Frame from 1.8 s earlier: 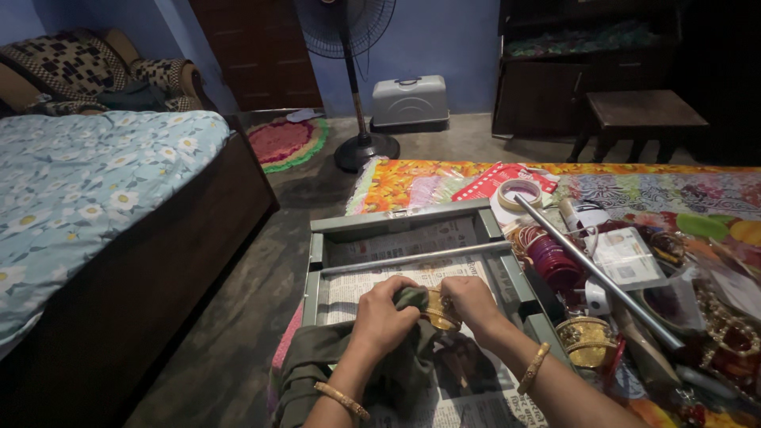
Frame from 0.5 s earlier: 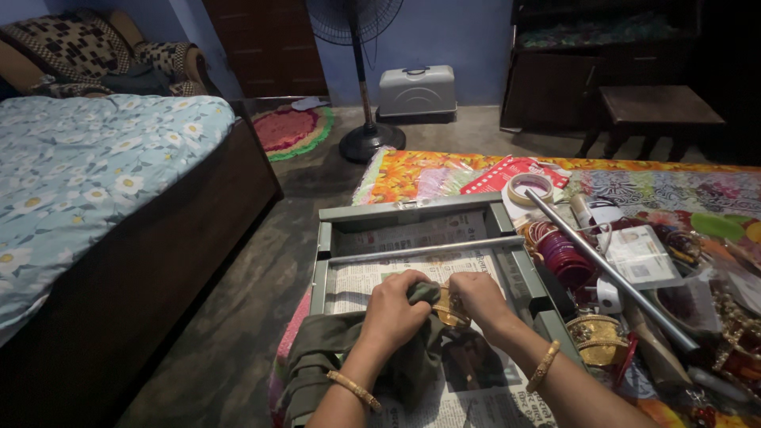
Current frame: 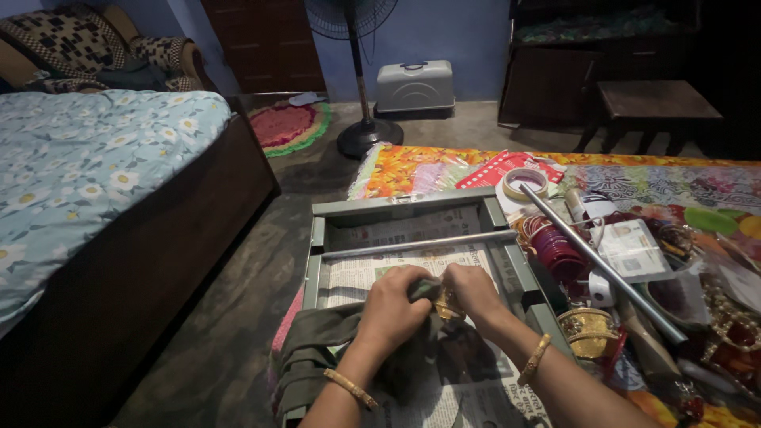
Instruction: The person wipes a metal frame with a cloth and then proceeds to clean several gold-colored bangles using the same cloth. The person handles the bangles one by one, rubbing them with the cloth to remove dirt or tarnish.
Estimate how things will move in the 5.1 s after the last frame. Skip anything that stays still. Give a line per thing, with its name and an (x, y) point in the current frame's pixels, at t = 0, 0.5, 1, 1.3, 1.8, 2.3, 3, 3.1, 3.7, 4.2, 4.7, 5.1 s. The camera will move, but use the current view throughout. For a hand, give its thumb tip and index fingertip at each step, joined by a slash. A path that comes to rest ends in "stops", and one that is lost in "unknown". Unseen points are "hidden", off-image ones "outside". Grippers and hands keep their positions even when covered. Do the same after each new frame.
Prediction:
stack of gold bangles: (447, 301) (451, 297) (446, 295) (453, 300) (447, 301) (454, 313) (457, 314) (452, 313) (454, 311) (442, 304) (444, 288) (447, 284)
left hand: (422, 299)/(428, 278) (429, 298)/(431, 274) (418, 297)/(422, 276) (432, 305)/(437, 280) (420, 301)/(421, 280) (438, 311)/(446, 296) (447, 315)/(452, 306) (438, 308)/(441, 297) (439, 305)/(442, 295) (412, 285)/(412, 270) (411, 290)/(408, 274) (424, 291)/(418, 269)
right hand: (451, 273)/(443, 289) (444, 258)/(448, 287) (449, 252)/(452, 286) (446, 256)/(454, 291) (447, 257)/(453, 293) (444, 258)/(451, 294) (434, 268)/(447, 293) (434, 268)/(448, 296) (438, 264)/(448, 294) (437, 263)/(427, 283) (450, 251)/(440, 260) (454, 248)/(438, 260)

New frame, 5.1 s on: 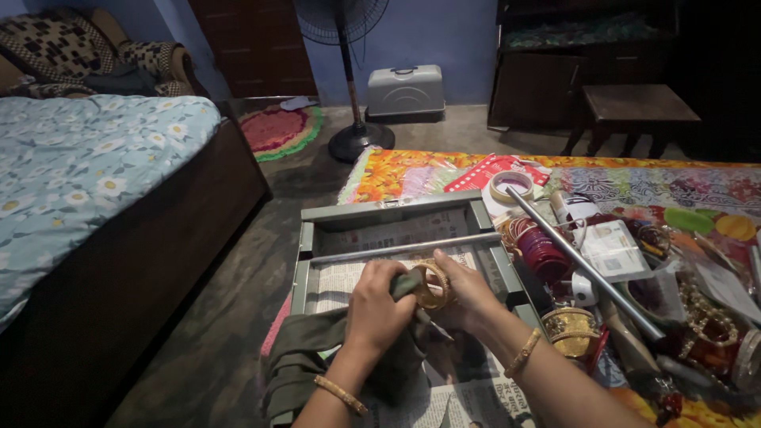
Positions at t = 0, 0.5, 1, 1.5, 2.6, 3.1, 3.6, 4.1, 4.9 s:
olive green cloth: (347, 351) (343, 346) (347, 352) (366, 358) (372, 354) (368, 357) (365, 358) (355, 361) (343, 357)
stack of gold bangles: (433, 287) (434, 295) (426, 294) (421, 290) (414, 269) (419, 276) (423, 273) (431, 281) (430, 284)
left hand: (409, 293)/(403, 272) (421, 303)/(428, 292) (419, 309)/(425, 294) (428, 301)/(434, 297) (407, 285)/(414, 276) (412, 298)/(412, 282) (435, 304)/(411, 281) (413, 312)/(412, 279) (415, 311)/(414, 282)
right hand: (439, 251)/(424, 263) (431, 262)/(418, 280) (426, 263)/(415, 276) (422, 263)/(410, 269) (426, 272)/(409, 252) (423, 266)/(412, 254) (428, 261)/(423, 260) (431, 257)/(430, 264) (434, 253)/(420, 272)

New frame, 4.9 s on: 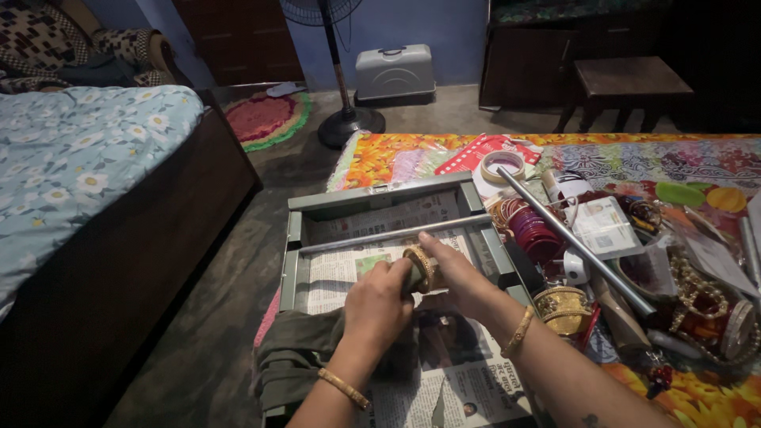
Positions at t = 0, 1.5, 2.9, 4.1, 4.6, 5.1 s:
olive green cloth: (335, 347) (352, 352) (340, 362) (349, 342) stops
stack of gold bangles: (422, 269) (424, 267) (457, 238) (474, 228) (503, 212) (451, 224)
left hand: (407, 297)/(405, 267) (399, 298)/(407, 278) (407, 277)/(394, 255) (425, 225)/(427, 209) (427, 229)/(428, 212) (427, 233)/(421, 211)
right hand: (425, 238)/(412, 257) (429, 240)/(418, 243) (476, 214)/(485, 208) (499, 211)/(495, 200) (516, 202)/(526, 200) (459, 211)/(487, 202)

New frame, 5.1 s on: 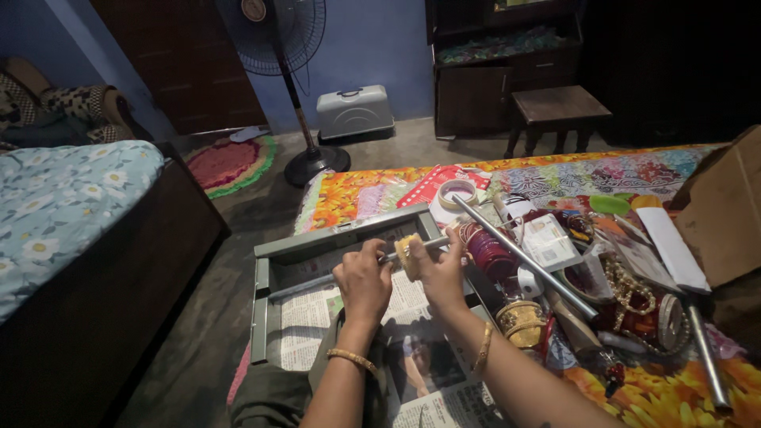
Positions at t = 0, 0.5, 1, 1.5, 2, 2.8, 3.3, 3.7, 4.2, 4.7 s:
olive green cloth: (304, 383) (304, 383) (304, 383) (304, 383) (304, 383) outside outside outside outside outside
stack of gold bangles: (409, 257) (400, 274) (377, 280) (301, 281) (296, 290) (287, 305) stops
stack of gold bangles: (521, 323) (521, 323) (521, 323) (521, 323) (521, 323) (521, 323) (521, 323) (525, 328) (497, 255) (387, 296)
left hand: (391, 265)/(382, 245) (398, 289)/(395, 242) (372, 294)/(370, 253) (314, 300)/(310, 268) (297, 298)/(291, 280) (365, 343)/(359, 329) (397, 325)/(396, 315) (400, 323)/(396, 315) (391, 308)/(387, 303) (358, 288)/(348, 285)
right hand: (417, 242)/(444, 229) (400, 252)/(425, 236) (398, 256)/(423, 238) (396, 259)/(424, 238) (395, 262)/(422, 238) (389, 292)/(389, 288) (498, 286)/(484, 267) (507, 333)/(494, 292) (479, 242)/(485, 218) (386, 268)/(383, 255)

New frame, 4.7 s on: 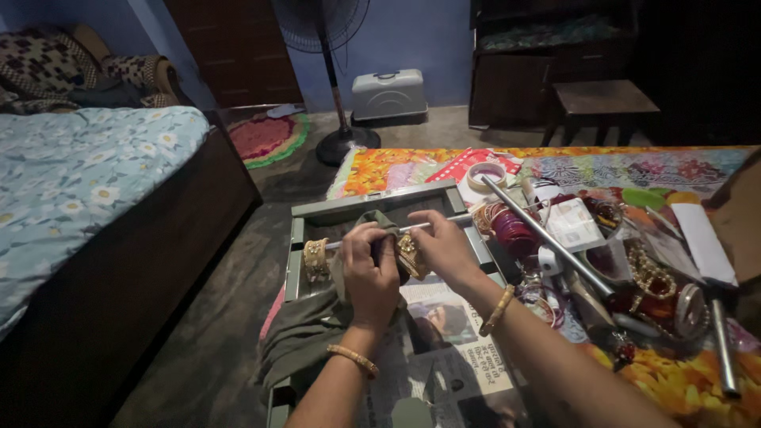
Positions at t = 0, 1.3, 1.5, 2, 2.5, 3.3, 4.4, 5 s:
stack of gold bangles: (413, 253) (435, 280) (427, 277) (422, 284) (420, 288) (408, 276) (395, 270) (412, 269)
left hand: (389, 238)/(381, 234) (425, 261)/(422, 259) (403, 255)/(402, 256) (414, 259)/(404, 246) (407, 255)/(394, 253) (383, 251)/(386, 256) (375, 255)/(392, 258) (377, 243)/(376, 245)
right hand: (413, 230)/(411, 219) (455, 223)/(435, 251) (452, 222)/(432, 249) (418, 245)/(411, 269) (417, 242)/(414, 276) (412, 242)/(417, 274) (392, 266)/(397, 265) (420, 244)/(419, 249)

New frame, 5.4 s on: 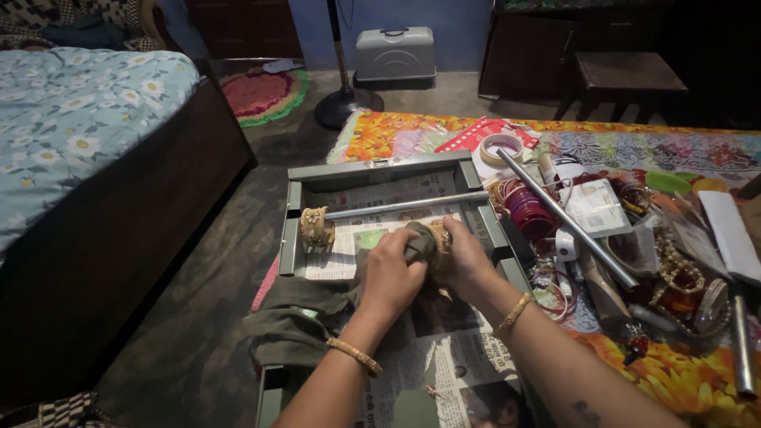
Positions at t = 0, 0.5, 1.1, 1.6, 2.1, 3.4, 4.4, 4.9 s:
olive green cloth: (333, 307) (325, 310) (346, 315) (358, 310) (350, 314) (360, 314) stops
stack of gold bangles: (439, 243) (424, 251) (417, 247) (422, 239) (438, 225) (482, 197) (504, 194) (477, 196)
left hand: (419, 257)/(418, 235) (414, 264)/(413, 254) (419, 257)/(429, 257) (411, 250)/(427, 252) (418, 261)/(417, 262) (398, 222)/(394, 198) (387, 209)/(391, 198) (386, 211)/(391, 195)
right hand: (448, 219)/(427, 229) (430, 226)/(423, 230) (427, 225)/(415, 222) (437, 213)/(418, 213) (462, 197)/(442, 200) (483, 188)/(498, 180) (519, 183)/(525, 182) (478, 184)/(491, 172)

